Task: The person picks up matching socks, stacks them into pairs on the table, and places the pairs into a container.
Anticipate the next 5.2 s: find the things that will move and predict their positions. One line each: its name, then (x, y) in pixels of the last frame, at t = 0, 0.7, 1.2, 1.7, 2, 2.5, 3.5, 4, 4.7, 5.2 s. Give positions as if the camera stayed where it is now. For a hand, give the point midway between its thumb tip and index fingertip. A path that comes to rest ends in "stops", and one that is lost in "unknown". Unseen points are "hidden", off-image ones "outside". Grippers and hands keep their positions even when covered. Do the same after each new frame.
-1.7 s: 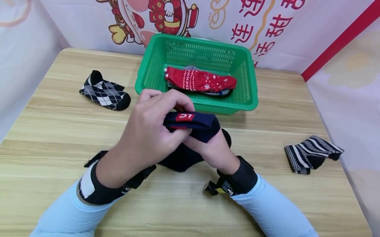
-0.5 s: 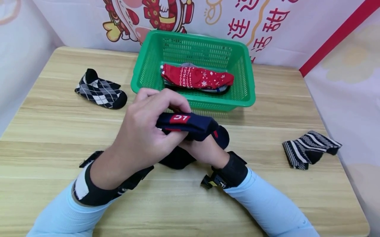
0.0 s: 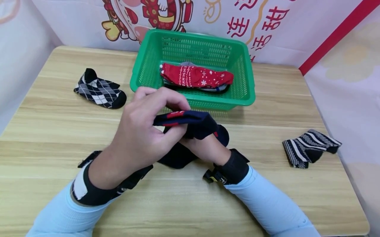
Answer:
navy ankle sock: (197, 128) (206, 146) (199, 141) (197, 140) (195, 139) (186, 142) (186, 145) stops
left hand: (185, 113) (189, 157) (169, 148) (166, 142) (165, 141) (160, 146) (158, 152) (157, 152) (162, 144) (161, 143)
right hand: (171, 132) (203, 122) (216, 120) (219, 118) (212, 121) (199, 140) (202, 138) (204, 139) (205, 133) (213, 130)

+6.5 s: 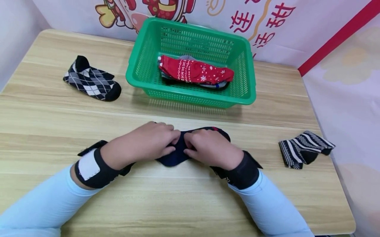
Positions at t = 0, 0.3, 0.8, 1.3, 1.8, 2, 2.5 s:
left hand: (170, 146) (169, 151) (165, 152) (167, 137) (163, 135) (160, 136) (155, 137)
right hand: (186, 149) (185, 154) (193, 150) (200, 142) (201, 134) (202, 136) (202, 137)

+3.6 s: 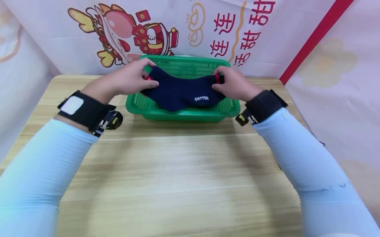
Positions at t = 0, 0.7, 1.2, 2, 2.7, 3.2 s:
black and grey argyle sock: (116, 119) (116, 119) (116, 119) (116, 119) (116, 119) (96, 107)
left hand: (156, 74) (164, 82) (166, 76) (164, 88) (119, 88) (113, 119)
right hand: (210, 82) (207, 78) (205, 80) (204, 82) (181, 107) (170, 138)

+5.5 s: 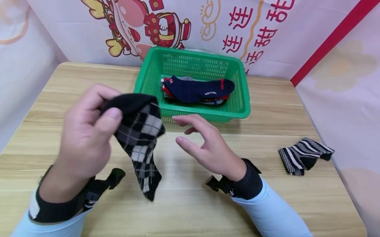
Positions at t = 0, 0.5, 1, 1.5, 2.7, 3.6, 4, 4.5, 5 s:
black and grey argyle sock: (140, 138) (171, 156) (185, 151) (194, 152) (202, 161) (197, 168) stops
left hand: (120, 108) (181, 132) (193, 141) (200, 142) (196, 166) (179, 167) (169, 161) (164, 158) (164, 158)
right hand: (172, 129) (171, 147) (187, 137) (198, 124) (229, 142) (236, 158) (236, 157) (238, 153) (239, 156)

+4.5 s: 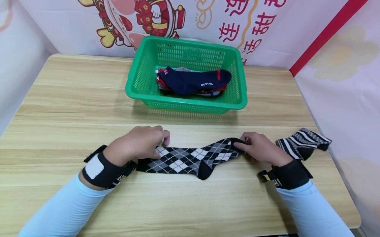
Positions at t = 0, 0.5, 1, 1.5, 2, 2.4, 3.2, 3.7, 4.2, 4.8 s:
black and white striped sock: (302, 144) (302, 144) (302, 144) (302, 144) (317, 141) (290, 149) (308, 142) (281, 128) (256, 122) (227, 142)
left hand: (160, 152) (159, 152) (162, 152) (168, 154) (171, 158) (171, 158) (172, 156) (173, 156) (178, 153) (189, 133)
right hand: (235, 146) (236, 148) (236, 148) (238, 148) (273, 138) (280, 141) (272, 139) (285, 116) (271, 102) (238, 115)

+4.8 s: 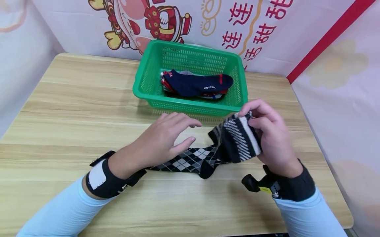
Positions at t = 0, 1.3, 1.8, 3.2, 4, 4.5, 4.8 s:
black and white striped sock: (236, 138) (188, 153) (184, 145) (195, 152) (196, 139) stops
left hand: (195, 132) (189, 143) (181, 138) (180, 156) (173, 146) (170, 139) (170, 139)
right hand: (244, 116) (200, 132) (197, 127) (211, 140) (222, 132) stops

